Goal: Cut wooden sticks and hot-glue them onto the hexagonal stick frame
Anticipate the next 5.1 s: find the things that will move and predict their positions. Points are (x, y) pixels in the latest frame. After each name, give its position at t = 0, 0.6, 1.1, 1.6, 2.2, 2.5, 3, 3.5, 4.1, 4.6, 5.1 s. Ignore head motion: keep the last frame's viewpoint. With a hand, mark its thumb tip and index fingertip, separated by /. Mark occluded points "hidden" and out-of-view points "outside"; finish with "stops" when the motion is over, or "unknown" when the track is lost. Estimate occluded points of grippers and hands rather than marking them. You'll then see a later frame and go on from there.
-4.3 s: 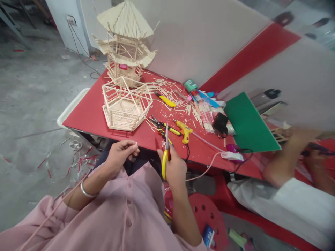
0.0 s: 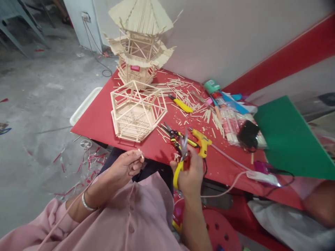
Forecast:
scissors with yellow and red handles: (183, 159) (160, 184) (156, 183) (156, 182) (158, 183) (159, 183) (159, 183) (159, 183) (158, 182) (166, 178) (173, 173)
short wooden stick piece: (140, 153) (148, 169) (143, 173) (143, 176) (146, 176) (146, 174) (145, 175) (145, 174) (144, 172) (147, 171) (144, 167)
left hand: (143, 153)/(141, 159) (150, 170)/(146, 170) (149, 176)/(149, 169) (149, 180)/(145, 177) (152, 180)/(146, 180) (150, 177)/(145, 178) (151, 178)/(146, 178) (151, 176)/(146, 177) (150, 178)/(145, 177) (149, 175)/(146, 173) (145, 168)/(143, 165)
right hand: (173, 157)/(184, 145) (157, 186)/(161, 169) (153, 185)/(161, 170) (157, 184)/(160, 169) (160, 187)/(161, 171) (158, 185)/(163, 170) (159, 185)/(162, 170) (159, 184)/(161, 171) (156, 184)/(161, 170) (161, 180)/(167, 168) (167, 172)/(178, 161)

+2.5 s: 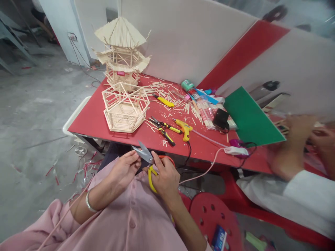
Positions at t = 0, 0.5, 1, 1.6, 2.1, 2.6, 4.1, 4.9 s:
scissors with yellow and red handles: (151, 164) (151, 163) (151, 164) (150, 163) (157, 158) (162, 154) (154, 129) (154, 129)
short wooden stick piece: (138, 153) (137, 153) (136, 152) (136, 153) (138, 150) (135, 148) (119, 135) (118, 131)
left hand: (141, 155)/(137, 157) (142, 154)/(138, 156) (141, 152)/(138, 156) (141, 156)/(138, 156) (140, 152)/(138, 153) (136, 147)/(135, 148) (120, 133)/(114, 142) (118, 136)/(108, 137)
right hand: (150, 165)/(153, 152) (152, 165)/(152, 152) (151, 165)/(152, 153) (149, 165)/(152, 153) (152, 160)/(156, 150) (156, 153)/(164, 143) (122, 141)/(119, 134) (125, 141)/(123, 137)

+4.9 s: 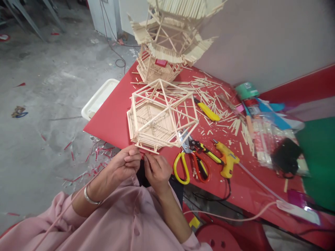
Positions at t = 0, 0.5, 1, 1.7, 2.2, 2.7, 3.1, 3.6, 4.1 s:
yellow hot glue gun: (228, 158) (228, 158) (228, 158) (228, 158) (228, 155) (249, 170) (199, 187) (193, 197) (191, 199)
short wooden stick piece: (140, 146) (140, 145) (138, 144) (136, 145) (137, 143) (137, 146) (146, 168) (148, 181) (145, 187)
left hand: (139, 152)/(128, 152) (137, 151)/(126, 151) (136, 148)/(126, 150) (137, 149)/(127, 150) (138, 148)/(127, 149) (138, 149)/(129, 150) (145, 170)/(145, 172) (141, 186)/(144, 184) (140, 191)/(144, 191)
right hand: (147, 159)/(144, 154) (147, 159)/(144, 153) (147, 159)/(145, 154) (157, 165)/(158, 157) (227, 166)/(231, 164) (233, 177)/(241, 175) (184, 189)/(197, 197) (188, 202)/(195, 209) (188, 204)/(195, 208)

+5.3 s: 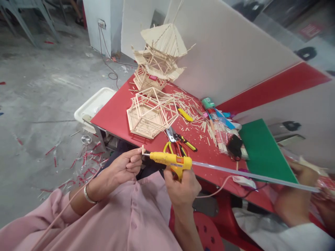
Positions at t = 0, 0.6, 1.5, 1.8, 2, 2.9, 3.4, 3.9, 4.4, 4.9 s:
yellow hot glue gun: (172, 162) (170, 162) (207, 151) stops
short wooden stick piece: (143, 150) (143, 150) (139, 139) (139, 137) (138, 135) (139, 134) stops
left hand: (140, 150)/(135, 154) (140, 151)/(136, 153) (136, 141)/(131, 142) (137, 139)/(134, 139) (137, 139)/(131, 141) (138, 140)/(131, 139) (139, 140)/(130, 139) (138, 138)/(129, 138) (137, 135)/(131, 136) (137, 137)/(134, 137)
right hand: (172, 165)/(176, 170) (167, 165)/(172, 170) (206, 153)/(213, 155) (172, 150)/(173, 145) (145, 151)/(143, 152) (143, 144)/(143, 147) stops

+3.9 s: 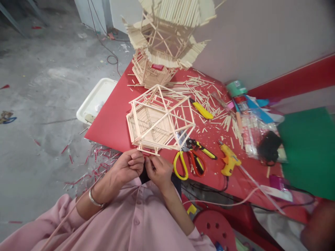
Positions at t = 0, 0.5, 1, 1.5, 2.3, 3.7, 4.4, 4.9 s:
left hand: (141, 154)/(130, 155) (139, 149)/(131, 153) (139, 151)/(136, 154) (143, 156)/(145, 160) (146, 157)/(146, 157) (148, 165)/(150, 161) (155, 168)/(156, 163) (143, 163)/(144, 157)
right hand: (148, 158)/(148, 162) (148, 158)/(147, 161) (148, 158)/(147, 161) (149, 158)/(149, 163) (149, 158)/(148, 161) (155, 165)/(153, 167) (175, 147)/(170, 144) (177, 155)/(180, 147)

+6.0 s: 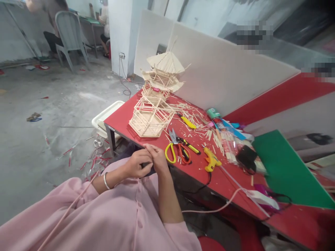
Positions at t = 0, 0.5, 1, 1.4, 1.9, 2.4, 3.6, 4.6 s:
left hand: (153, 165)/(151, 169) (141, 145)/(141, 145) (140, 146)/(137, 155) (144, 148)/(137, 163) (146, 162)/(143, 168) (147, 154)/(150, 153) (140, 145)/(141, 140) (138, 140)/(139, 133)
right hand: (148, 145)/(144, 145) (143, 148)/(143, 151) (141, 147)/(144, 148) (137, 157)/(141, 159) (144, 154)/(140, 152) (163, 148)/(159, 152) (156, 141)/(154, 141) (157, 140)/(154, 138)

